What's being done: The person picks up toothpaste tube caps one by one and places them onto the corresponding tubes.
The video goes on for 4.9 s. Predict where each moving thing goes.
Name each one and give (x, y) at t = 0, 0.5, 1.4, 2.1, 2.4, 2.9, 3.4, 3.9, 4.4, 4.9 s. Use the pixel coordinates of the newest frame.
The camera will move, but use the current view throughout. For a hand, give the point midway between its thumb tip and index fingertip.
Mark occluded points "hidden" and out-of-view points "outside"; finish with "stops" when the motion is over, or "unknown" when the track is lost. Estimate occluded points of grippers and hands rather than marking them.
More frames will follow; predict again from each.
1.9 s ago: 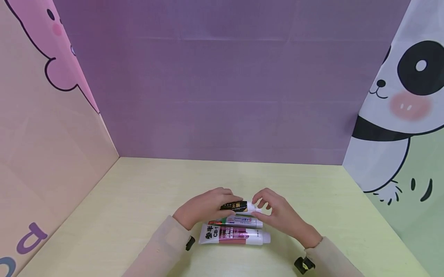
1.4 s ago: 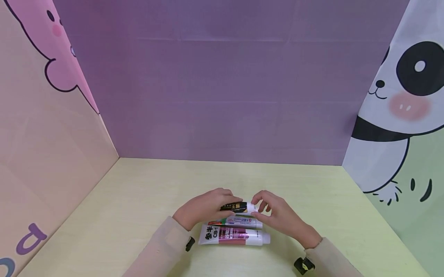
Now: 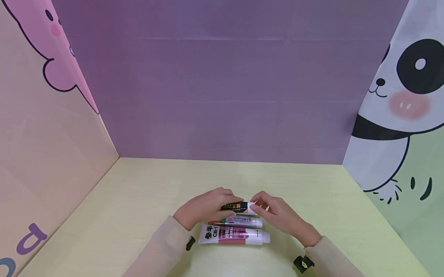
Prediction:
black toothpaste tube: (227, 207) (227, 207) (227, 207) (227, 207) (227, 207) (228, 205) (232, 203) (235, 202) (235, 201) (234, 193)
white toothpaste cap: (251, 206) (251, 206) (251, 206) (252, 206) (253, 207) (254, 205) (259, 203) (262, 203) (263, 201) (262, 195)
left hand: (232, 206) (232, 206) (232, 207) (233, 207) (233, 207) (232, 205) (221, 203) (208, 202) (208, 199) (210, 192)
right hand: (245, 204) (243, 207) (244, 208) (243, 205) (242, 206) (244, 207) (248, 205) (252, 204) (252, 201) (252, 196)

